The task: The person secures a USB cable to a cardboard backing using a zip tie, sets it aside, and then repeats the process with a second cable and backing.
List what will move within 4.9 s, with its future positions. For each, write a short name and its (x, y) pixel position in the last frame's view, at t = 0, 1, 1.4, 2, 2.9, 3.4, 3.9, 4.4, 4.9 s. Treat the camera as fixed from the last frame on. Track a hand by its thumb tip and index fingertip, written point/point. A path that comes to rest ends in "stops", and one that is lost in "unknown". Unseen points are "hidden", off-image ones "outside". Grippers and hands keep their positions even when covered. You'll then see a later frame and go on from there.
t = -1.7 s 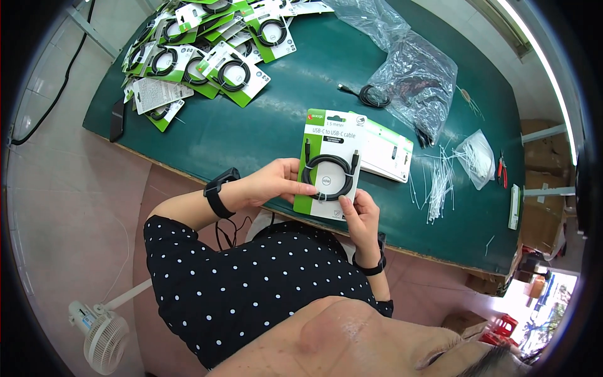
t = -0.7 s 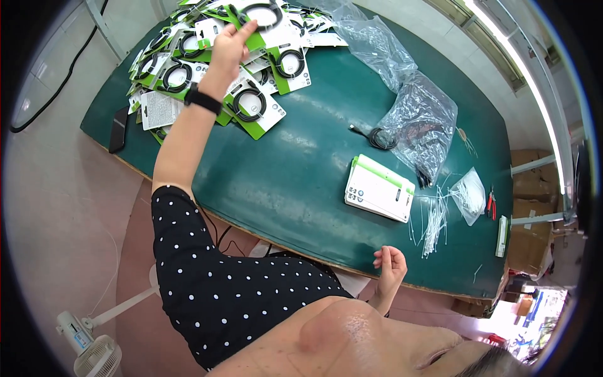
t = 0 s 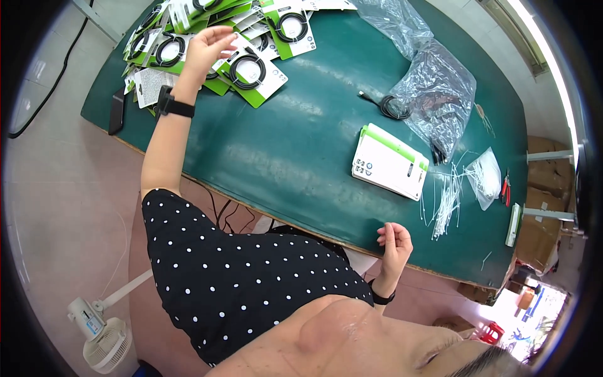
green-white card with attached cable: (204, 6) outside outside outside outside stops
coiled black USB cable: (394, 107) (394, 107) (394, 107) (394, 107) (392, 106) (400, 183) (391, 230) (410, 233) (390, 250)
left hand: (231, 36)/(230, 29) (217, 11)/(215, 11) (217, 6)/(205, 6) outside (378, 108)/(385, 104) (367, 192)/(383, 187) (361, 233)/(379, 234) (381, 219)/(382, 214) (392, 231)/(385, 243)
right hand: (389, 226)/(387, 224) (383, 226)/(382, 224) (382, 225)/(381, 223) (380, 230)/(378, 228) (381, 244)/(379, 242) (391, 234)/(387, 226) (398, 238)/(396, 227) (415, 235)/(411, 228) (400, 237)/(390, 240)

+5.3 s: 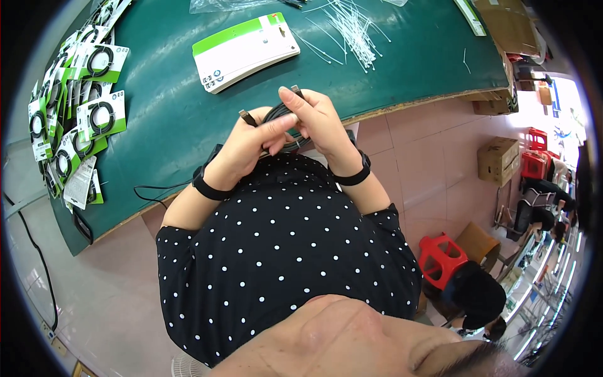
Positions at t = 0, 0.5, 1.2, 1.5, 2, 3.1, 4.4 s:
coiled black USB cable: (282, 128) (279, 126) (290, 138) (285, 135) (295, 139) (285, 137) (282, 135)
left hand: (289, 113)/(283, 134) (259, 88)/(250, 124) (257, 111)/(263, 149) (253, 105)/(268, 138) (290, 143)/(289, 152) (272, 113)/(276, 142) (262, 106)/(260, 131)
right hand: (285, 91)/(291, 115) (291, 97)/(291, 128) (306, 99)/(312, 137) (304, 105)/(305, 147) (303, 88)/(313, 135) (288, 108)/(296, 125) (296, 109)/(295, 135)

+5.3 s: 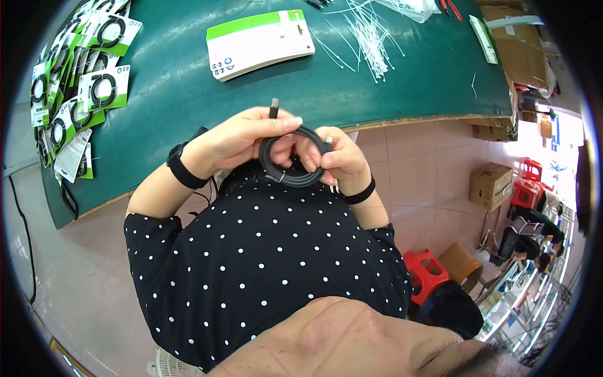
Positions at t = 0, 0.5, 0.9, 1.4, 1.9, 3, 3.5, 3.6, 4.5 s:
coiled black USB cable: (293, 156) (353, 119) (380, 93) (287, 113) (292, 119) (288, 115) (289, 112) stops
green-white cardboard backing card: (259, 43) (260, 40) (280, 85) (289, 112) (291, 118) (293, 120) (294, 115) (295, 114) (300, 114)
left hand: (290, 112)/(298, 134) (252, 67)/(255, 49) (258, 114)/(269, 101) (278, 149)/(280, 140) (280, 150)/(280, 143) (280, 147)/(282, 138) (273, 141)/(287, 130) (274, 139)/(287, 128) (271, 128)/(287, 121)
right hand: (324, 157)/(318, 161) (374, 134)/(364, 135) (387, 108)/(379, 108) (282, 128)/(284, 125) (299, 143)/(300, 134) (300, 147)/(299, 137) (303, 142)/(299, 131) (303, 141)/(299, 130) (339, 70)/(339, 69)

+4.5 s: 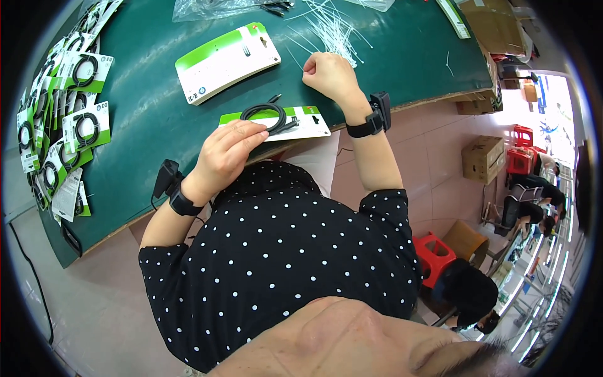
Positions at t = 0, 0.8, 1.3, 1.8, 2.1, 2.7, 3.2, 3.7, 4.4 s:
coiled black USB cable: (264, 120) (265, 104) hidden hidden hidden (226, 90) (234, 87) (239, 90) (245, 91)
green-white cardboard backing card: (274, 124) (278, 107) (253, 80) (249, 83) (247, 85) (245, 88) (247, 89) (251, 90) (252, 92)
white zip tie: hidden (340, 66) (292, 113) (304, 111) (285, 116) (256, 138) (257, 141) (260, 142) (265, 142)
left hand: (249, 143)/(263, 133) (247, 118)/(258, 110) (223, 105)/(220, 91) unknown
right hand: (310, 73)/(309, 71) (340, 77)/(338, 70) (299, 124)/(290, 123) (295, 112)/(274, 112) (282, 126)/(270, 125) (256, 143)/(251, 153) (257, 147)/(253, 155) (261, 148)/(256, 156) (265, 149)/(261, 158)

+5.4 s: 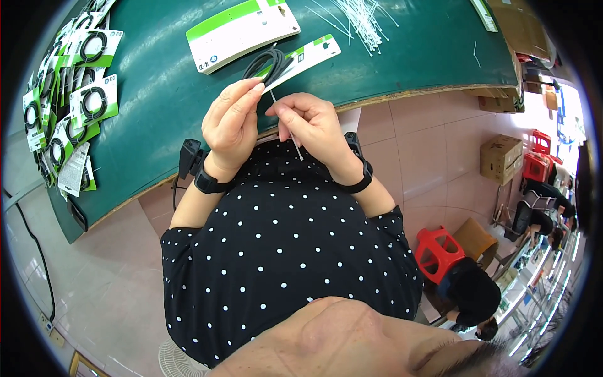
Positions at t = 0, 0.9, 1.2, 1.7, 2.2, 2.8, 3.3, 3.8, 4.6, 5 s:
coiled black USB cable: (266, 69) (269, 75) (269, 73) (250, 63) (250, 62) (257, 63) (262, 65) (271, 80) (278, 91) hidden
green-white cardboard backing card: (285, 70) (291, 74) (290, 70) (266, 56) (266, 55) (270, 59) (273, 63) (295, 82) (296, 93) (296, 99)
white zip tie: (285, 123) (278, 104) (275, 102) (254, 88) (252, 88) (259, 88) (259, 89) (273, 105) (293, 130) (267, 129)
left hand: (255, 95)/(260, 85) (258, 103)/(261, 93) (258, 100)/(257, 91) (240, 89)/(235, 79) (241, 90)/(235, 80) unknown
right hand: (279, 107)/(268, 113) (278, 109)/(276, 110) (275, 110)/(276, 112) (256, 98)/(263, 105) (254, 98)/(262, 105) (260, 97)/(269, 105) (260, 99)/(267, 106) (282, 109)/(278, 104) (293, 117)/(288, 105) (287, 129)/(282, 114)

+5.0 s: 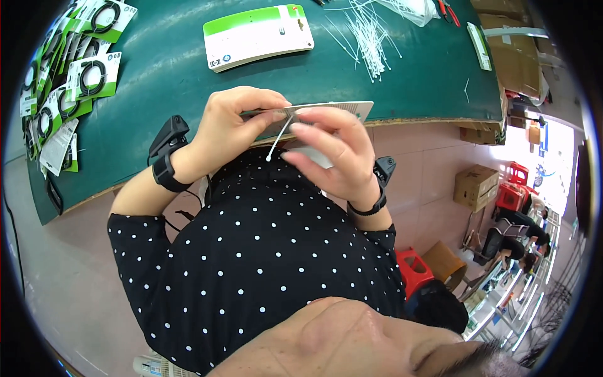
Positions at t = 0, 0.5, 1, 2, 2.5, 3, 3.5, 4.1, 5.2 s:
green-white cardboard backing card: (305, 112) (287, 158) (290, 171) (293, 167) (295, 162) (293, 163) (290, 161) (292, 163) (293, 170)
white zip tie: (280, 137) (288, 129) (287, 148) (296, 141) (295, 135) (294, 142) (292, 140) (291, 141) (294, 147)
left hand: (273, 114)/(282, 105) (283, 142)/(287, 133) (285, 155)/(288, 146) (288, 152)/(292, 143) (288, 144)/(292, 135) (293, 149)/(288, 141) (291, 145)/(285, 139) (292, 148)/(286, 141) (295, 154)/(289, 147)
right hand: (297, 140)/(299, 125) (292, 132)/(287, 120) (299, 151)/(295, 146) (305, 145)/(306, 141) (306, 139)/(307, 133) (304, 144)/(303, 137) (302, 143)/(301, 135) (300, 146)/(302, 138) (304, 153)/(304, 144)

